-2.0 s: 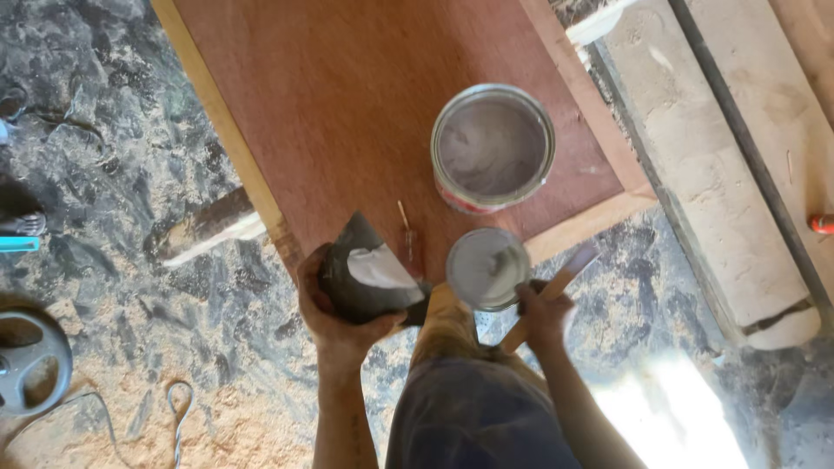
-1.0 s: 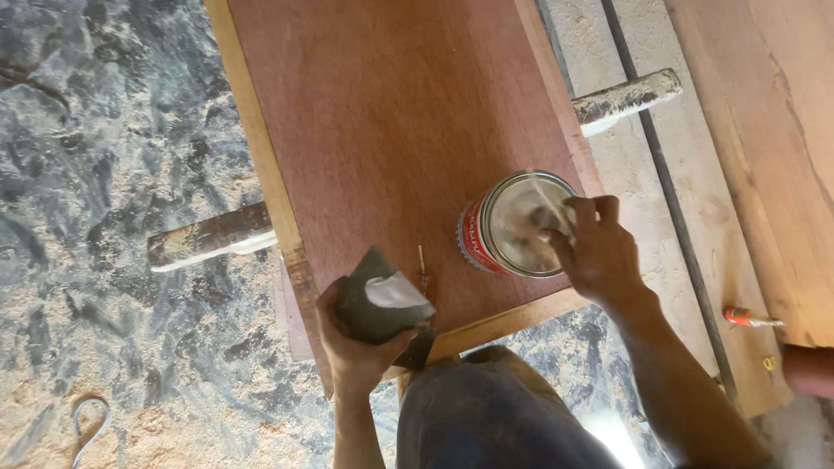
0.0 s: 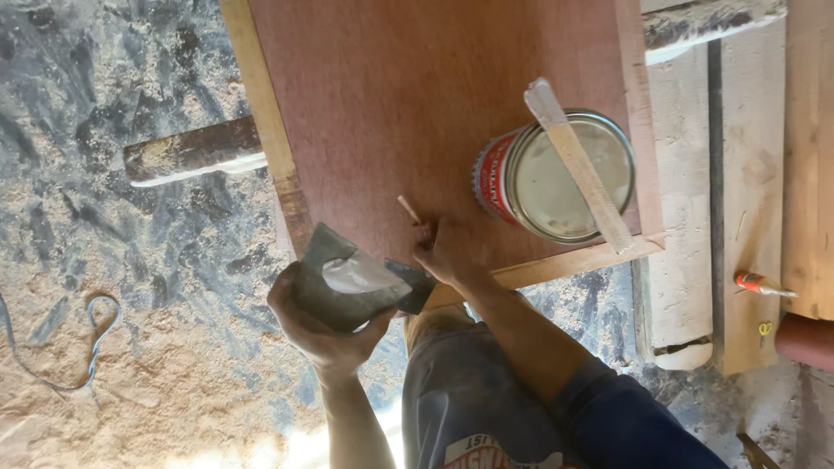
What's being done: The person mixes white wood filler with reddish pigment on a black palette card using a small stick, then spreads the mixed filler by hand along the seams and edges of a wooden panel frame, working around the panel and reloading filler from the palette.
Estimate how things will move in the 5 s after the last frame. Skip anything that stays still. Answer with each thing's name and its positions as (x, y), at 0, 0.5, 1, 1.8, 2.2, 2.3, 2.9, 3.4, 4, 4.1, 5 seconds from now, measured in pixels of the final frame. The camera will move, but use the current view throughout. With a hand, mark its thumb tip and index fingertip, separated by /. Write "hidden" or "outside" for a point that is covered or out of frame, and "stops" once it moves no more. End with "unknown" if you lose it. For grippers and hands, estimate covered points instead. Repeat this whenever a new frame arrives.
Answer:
black palette card with white filler: (344, 280) (572, 252) (665, 252) (696, 330) (649, 288) (637, 286) (627, 278) (630, 269) (639, 271) (660, 277) (700, 303)
small thin mixing stick: (409, 210) (552, 255) (682, 296) (696, 365) (671, 385) (657, 381) (668, 344) (671, 337) (677, 334) (688, 336) outside
cut-open red pigment tube: (426, 234) (554, 285) (667, 329) (666, 374) (646, 385) (635, 381) (650, 350) (654, 342) (661, 343) (669, 345) (833, 425)
left hand: (393, 301)/(288, 272) (565, 260)/(507, 221) (606, 260)/(619, 198) (624, 339)/(675, 286) (585, 301)/(643, 253) (575, 296)/(632, 249) (570, 290)/(613, 227) (577, 280)/(613, 223) (578, 292)/(618, 220) (597, 310)/(632, 237) outside
right hand: (407, 235)/(417, 232) (590, 327)/(603, 306) (669, 328)/(693, 313) (678, 370)/(688, 368) (655, 378)/(665, 380) (641, 373)/(656, 378) (657, 348)/(676, 350) (658, 340)/(679, 343) (669, 338)/(689, 341) (674, 340)/(695, 342) outside

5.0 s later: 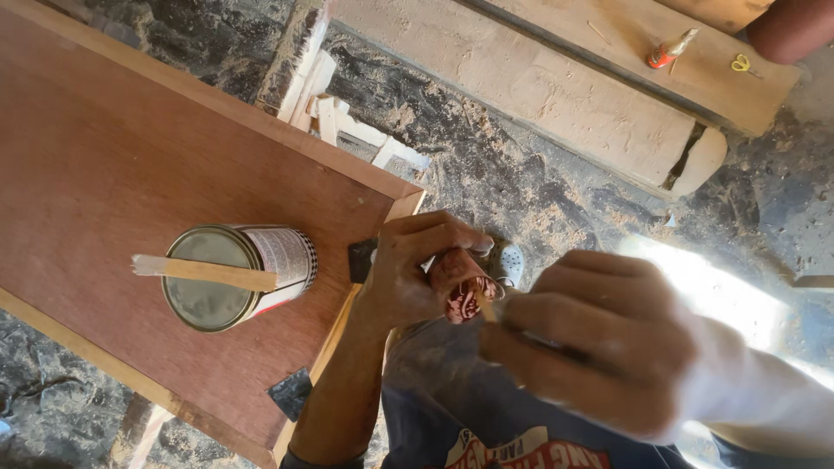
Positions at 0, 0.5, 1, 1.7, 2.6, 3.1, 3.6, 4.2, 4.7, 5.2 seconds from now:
small thin mixing stick: (487, 310) (550, 315) (581, 327) (572, 321) (591, 305) (568, 291) (556, 260) (545, 251) (542, 263) (571, 275)
cut-open red pigment tube: (460, 283) (488, 292) (492, 297) (472, 294) (468, 267) (450, 259) (460, 241) (451, 235) (465, 237) (497, 244)
left hand: (488, 266)/(485, 239) (520, 296)/(509, 249) (521, 287)/(515, 257) (517, 288)/(467, 238) (495, 264)/(474, 228) (476, 251)/(462, 214) (485, 288)/(461, 201) (484, 239)/(439, 184) (490, 258)/(447, 203) (506, 253)/(486, 206)
right hand: (480, 366)/(488, 333) (551, 354)/(578, 329) (590, 340)/(621, 328) (559, 330)/(599, 334) (594, 335)/(622, 314) (657, 298)/(658, 299) (623, 307)/(603, 270) (637, 283)/(607, 266) (604, 294)/(593, 282) (624, 279)/(595, 269)

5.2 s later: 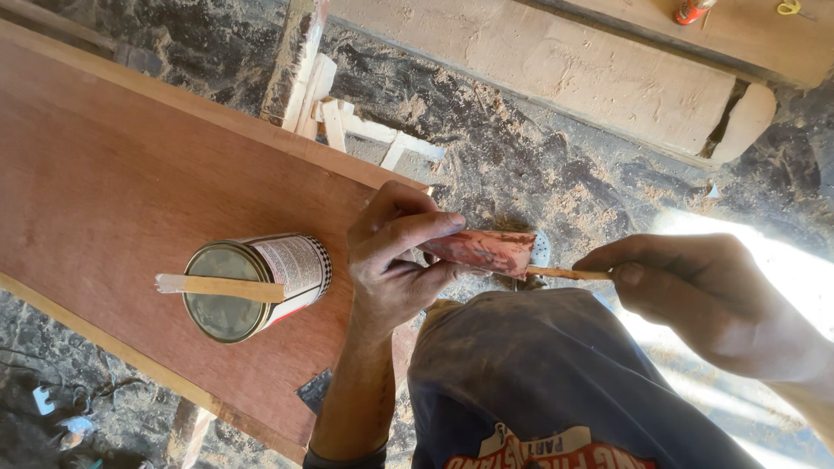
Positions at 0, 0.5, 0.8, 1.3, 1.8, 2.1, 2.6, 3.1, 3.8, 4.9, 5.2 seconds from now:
black palette card with white filler: hidden hidden (376, 262) (376, 262) (376, 262) (376, 262) (376, 262) (379, 257) (374, 261) (441, 190) (427, 190)
small thin mixing stick: (568, 274) (560, 257) (541, 230) (530, 239) (530, 243) (544, 228) (531, 241) (542, 199) (499, 251) (492, 180) (510, 193)
cut-open red pigment tube: (480, 250) (473, 246) (474, 206) (482, 196) (463, 180) (416, 175) (367, 190) stops
left hand: (485, 262)/(458, 216) (457, 264)/(431, 237) (407, 187)/(417, 188) (416, 134)/(452, 138) (390, 126)/(436, 114) (369, 144)/(407, 120) (334, 168)/(345, 170) (404, 283)/(363, 224) (410, 277)/(357, 236) (457, 283)/(457, 139) (440, 277)/(432, 144)
right hand: (625, 277)/(595, 267) (612, 280)/(622, 292) (613, 269)/(581, 250) (599, 284)/(575, 259) (622, 273)/(583, 254) (638, 253)/(601, 239) (588, 258)/(563, 253) (595, 220)/(567, 212) (537, 257)/(522, 253) (541, 214)/(540, 204) (571, 231)/(566, 222)

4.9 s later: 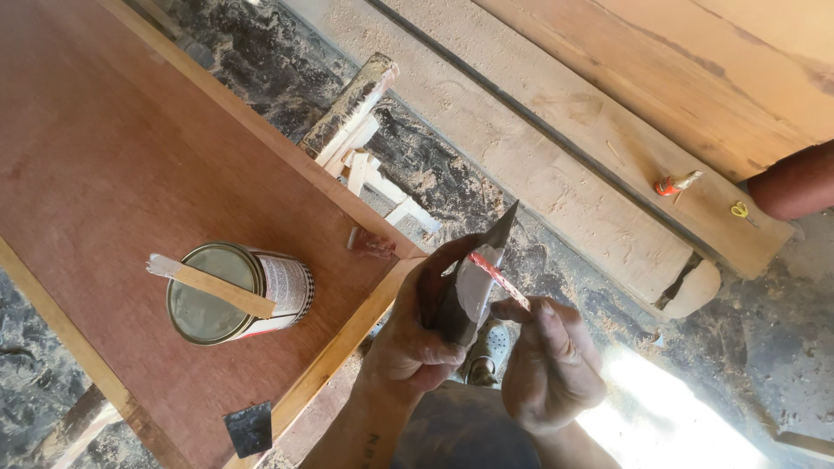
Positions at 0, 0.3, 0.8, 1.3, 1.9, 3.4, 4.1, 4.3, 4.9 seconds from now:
black palette card with white filler: (469, 280) (455, 274) (460, 297) (440, 293) (448, 301) (441, 294) (443, 298) (464, 304) (505, 334)
small thin mixing stick: (502, 281) (511, 296) (511, 299) (536, 322) (512, 317) (516, 333) (570, 301) (566, 301) (574, 315)
left hand: (454, 360)/(480, 238) (437, 349)/(457, 234) (455, 370)/(456, 236) (445, 367)/(449, 239) (445, 368)/(449, 246) (445, 371)/(437, 240) (464, 358)/(417, 245) (483, 367)/(438, 252) (521, 401)/(484, 273)
right hand: (532, 322)/(538, 315) (552, 344)/(553, 336) (550, 348)/(556, 337) (577, 383)/(575, 381) (538, 364)/(539, 359) (554, 389)/(558, 368) (576, 371)/(568, 327) (581, 362)/(564, 340) (590, 374)/(593, 358)

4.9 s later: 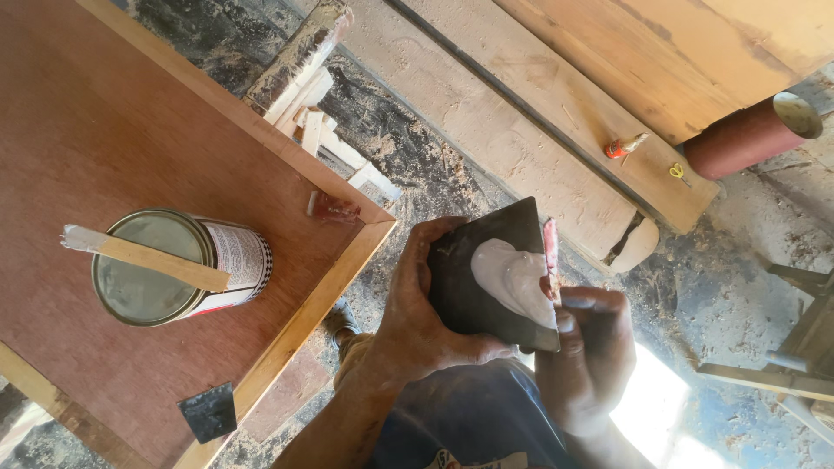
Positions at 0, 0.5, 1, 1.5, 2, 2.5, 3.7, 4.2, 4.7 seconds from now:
black palette card with white filler: (495, 278) (471, 266) (476, 264) (451, 254) (400, 253) (315, 200) (309, 185) stops
small thin mixing stick: (553, 261) (525, 297) (524, 285) (489, 282) (465, 275) (409, 253) (362, 261) (376, 261) (402, 247)
left hand: (508, 346)/(464, 222) (472, 344)/(447, 213) (474, 339)/(454, 211) (451, 330)/(432, 208) (415, 315)/(379, 223) (345, 219)/(282, 165) (335, 192)/(287, 160) (330, 190)/(287, 157) (335, 207)/(270, 164)
right hand: (569, 316)/(571, 301) (538, 342)/(558, 332) (529, 312)/(547, 315) (524, 310)/(540, 322) (494, 307)/(503, 306) (427, 244)/(423, 238) (376, 244)/(367, 242) (394, 243)/(386, 245) (424, 231)/(419, 228)

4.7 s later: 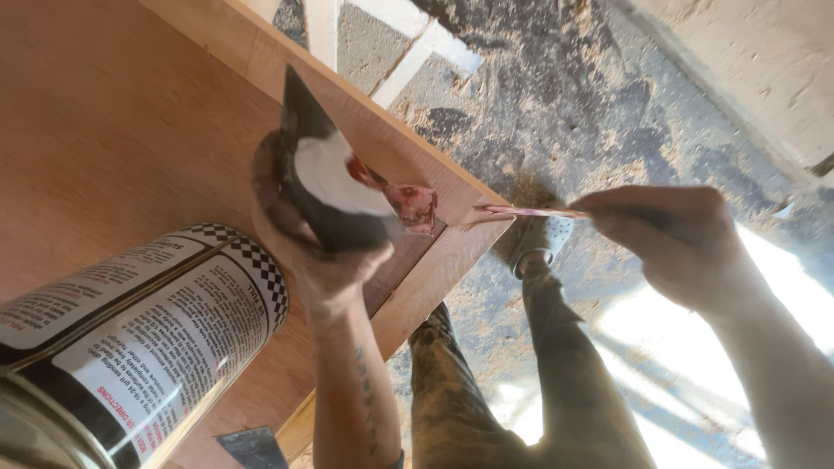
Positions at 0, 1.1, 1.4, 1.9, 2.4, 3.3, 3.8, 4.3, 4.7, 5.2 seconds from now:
black palette card with white filler: (331, 172) hidden outside outside outside outside outside hidden outside outside
small thin mixing stick: (528, 212) outside outside (487, 181) (412, 144) stops
plain black scraper card: (253, 448) (253, 448) (253, 448) (253, 448) (253, 448) (270, 457) (485, 338) (828, 362) outside (629, 159)

